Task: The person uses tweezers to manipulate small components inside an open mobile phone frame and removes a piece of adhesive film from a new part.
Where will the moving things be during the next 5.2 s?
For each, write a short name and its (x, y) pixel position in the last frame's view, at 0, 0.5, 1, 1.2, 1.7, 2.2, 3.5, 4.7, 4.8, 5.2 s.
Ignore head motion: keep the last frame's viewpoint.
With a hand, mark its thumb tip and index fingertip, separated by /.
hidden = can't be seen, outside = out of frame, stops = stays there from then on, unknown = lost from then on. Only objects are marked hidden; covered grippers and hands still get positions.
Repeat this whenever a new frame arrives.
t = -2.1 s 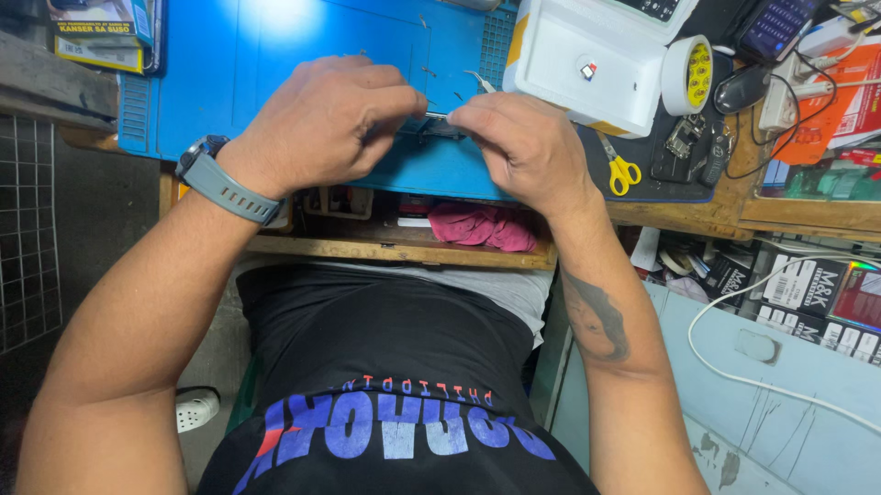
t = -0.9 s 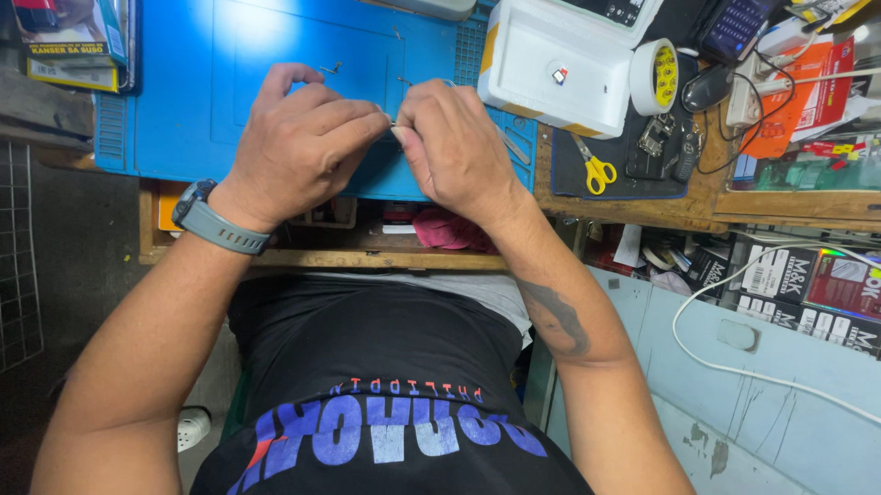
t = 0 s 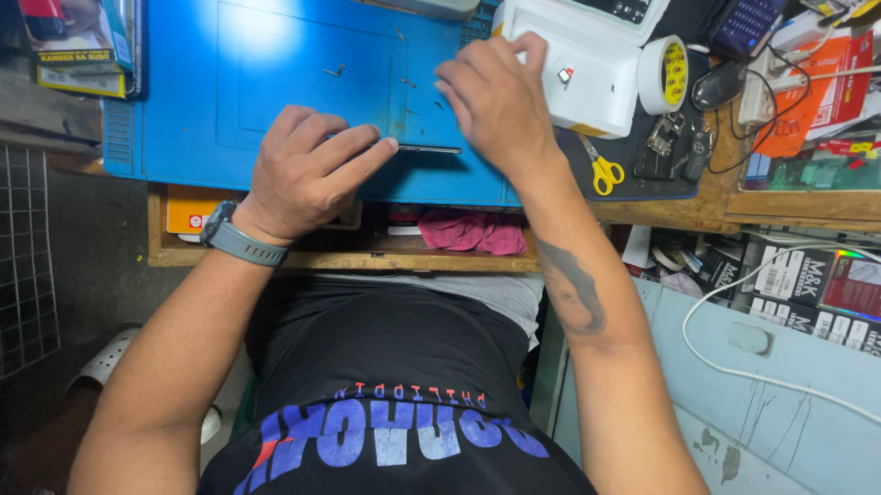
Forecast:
left hand: (374, 154)/(392, 140) (372, 149)/(388, 136) (388, 148)/(378, 119) (391, 145)/(380, 119) (381, 142)/(384, 127) (380, 141)/(379, 134) (380, 126)/(380, 128) (402, 122)/(396, 120) (399, 122)/(398, 121) (404, 127)/(397, 133)
right hand: (446, 86)/(446, 76) (401, 82)/(414, 77) (442, 76)/(452, 67) (418, 115)/(426, 106) (401, 144)/(411, 140) (401, 139)/(402, 143) (424, 139)/(429, 116) (431, 133)/(427, 120) (431, 132)/(427, 119) (431, 135)/(428, 127)

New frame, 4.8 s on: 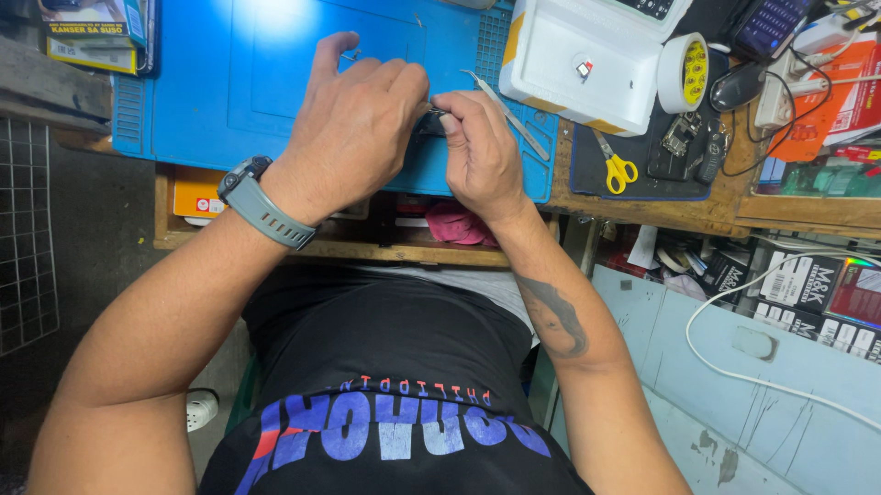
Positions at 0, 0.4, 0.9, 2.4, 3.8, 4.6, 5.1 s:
open mobile phone frame: (428, 121) (429, 122) (427, 120) (413, 129) (398, 134) stops
left hand: (412, 102)/(411, 100) (417, 106)/(409, 112) (410, 120)/(412, 111) (393, 130)/(395, 109) (382, 154)/(381, 106) (380, 149)/(378, 103) (380, 150)/(394, 103)
right hand: (444, 114)/(441, 99) (444, 116)/(442, 108) (448, 115)/(440, 107) (456, 121)/(441, 99) (430, 105)/(428, 92) (414, 103)/(426, 96) (427, 84)/(432, 79)

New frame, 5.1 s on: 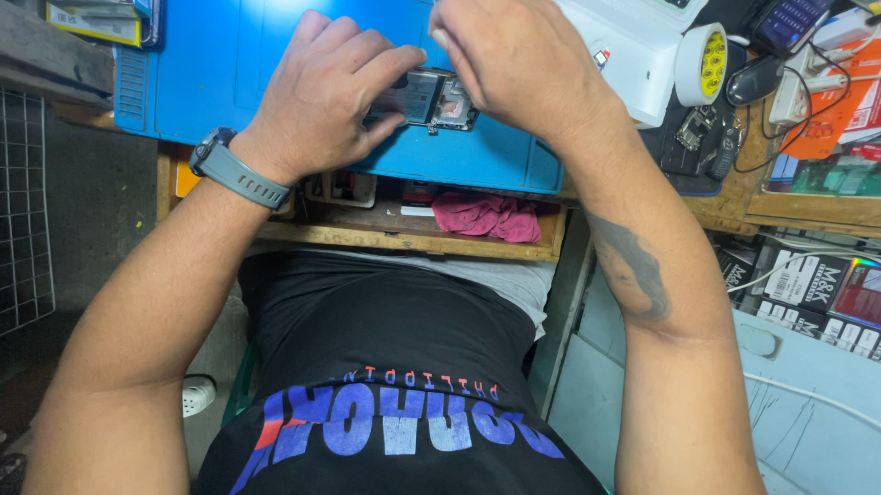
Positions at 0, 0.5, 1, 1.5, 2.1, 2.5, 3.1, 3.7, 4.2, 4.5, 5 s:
left hand: (394, 114)/(412, 60) (391, 114)/(406, 57) (394, 126)/(417, 59) (390, 127)/(419, 59) (392, 123)/(425, 60) (388, 119)/(427, 56) (380, 111)/(420, 61) (370, 104)/(416, 87) (370, 110)/(418, 103) (372, 109)/(416, 89) (375, 107)/(416, 92)
right hand: (447, 40)/(453, 36) (462, 72)/(447, 58) (471, 77)/(456, 58) (434, 147)/(469, 51) (425, 146)/(447, 66) (427, 148)/(448, 69) (512, 129)/(573, 55) (506, 88)/(518, 67) (495, 83)/(505, 70) (471, 79)/(477, 69) (518, 61)/(516, 54)

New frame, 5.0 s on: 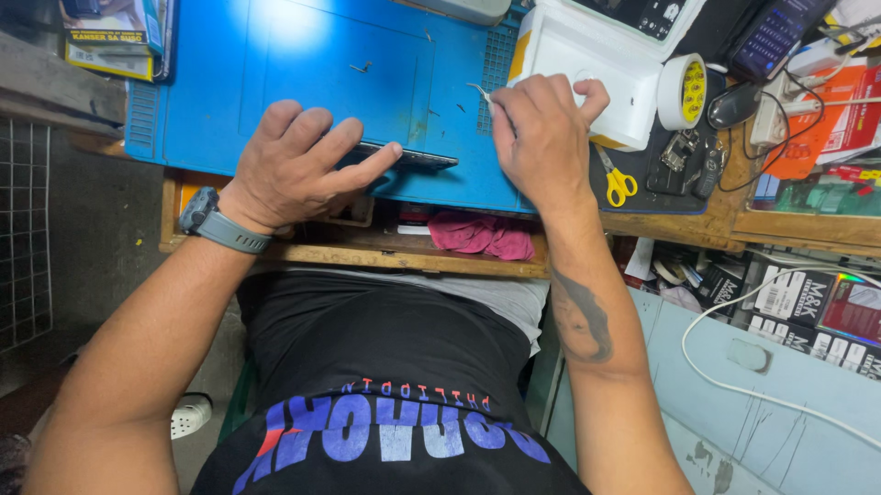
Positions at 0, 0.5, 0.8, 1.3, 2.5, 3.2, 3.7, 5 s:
open mobile phone frame: (399, 155) (396, 158) (391, 153) (386, 147) (375, 149) (389, 147) (390, 147) (394, 153)
left hand: (361, 157)/(398, 145) (379, 169)/(373, 138) (378, 167)/(357, 122) (374, 136)/(356, 115) (373, 131)/(365, 126) (385, 141)/(368, 112) (385, 144)/(369, 111) (398, 181)/(389, 113)
right hand: (496, 109)/(494, 103) (465, 124)/(470, 115) (464, 115)/(470, 112) (425, 136)/(430, 135) (393, 138)/(386, 128) (413, 120)/(420, 110) (426, 129)/(430, 120) (435, 129)/(439, 121)

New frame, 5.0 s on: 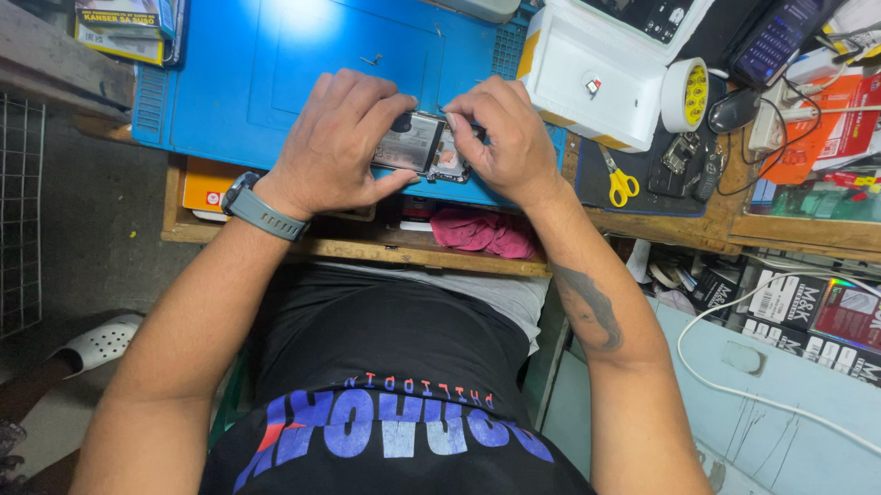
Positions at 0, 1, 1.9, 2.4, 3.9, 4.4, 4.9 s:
curved metal tweezers: (544, 145) (544, 145) (544, 145) (544, 145) (520, 107) (537, 120) (539, 132)
left hand: (412, 172)/(409, 103) (417, 152)/(403, 107) (399, 127)/(393, 120) (393, 131)/(391, 125) (418, 187)/(404, 97) (414, 187)/(402, 99) (416, 180)/(403, 93)
right hand: (451, 121)/(456, 113) (443, 127)/(452, 113) (426, 135)/(424, 121) (413, 136)/(413, 126) (520, 128)/(525, 118) (550, 138)/(551, 127) (541, 151)/(550, 137)

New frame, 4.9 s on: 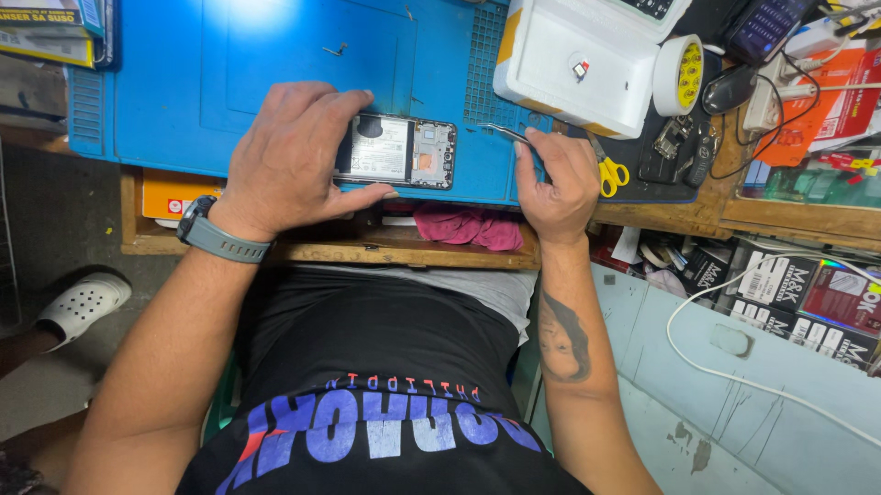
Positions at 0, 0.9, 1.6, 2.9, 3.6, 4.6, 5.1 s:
curved metal tweezers: (515, 136) (502, 128) (442, 103) (430, 93) (432, 90) (432, 82) (431, 78)
left hand: (386, 188)/(364, 95) (390, 186)/(367, 87) (387, 180)/(369, 91) (391, 174)/(382, 101) stops
right hand: (522, 146)/(531, 132) (516, 145)/(526, 136) (461, 130)/(468, 121) (453, 137)/(458, 123) (453, 131)/(461, 120) stops

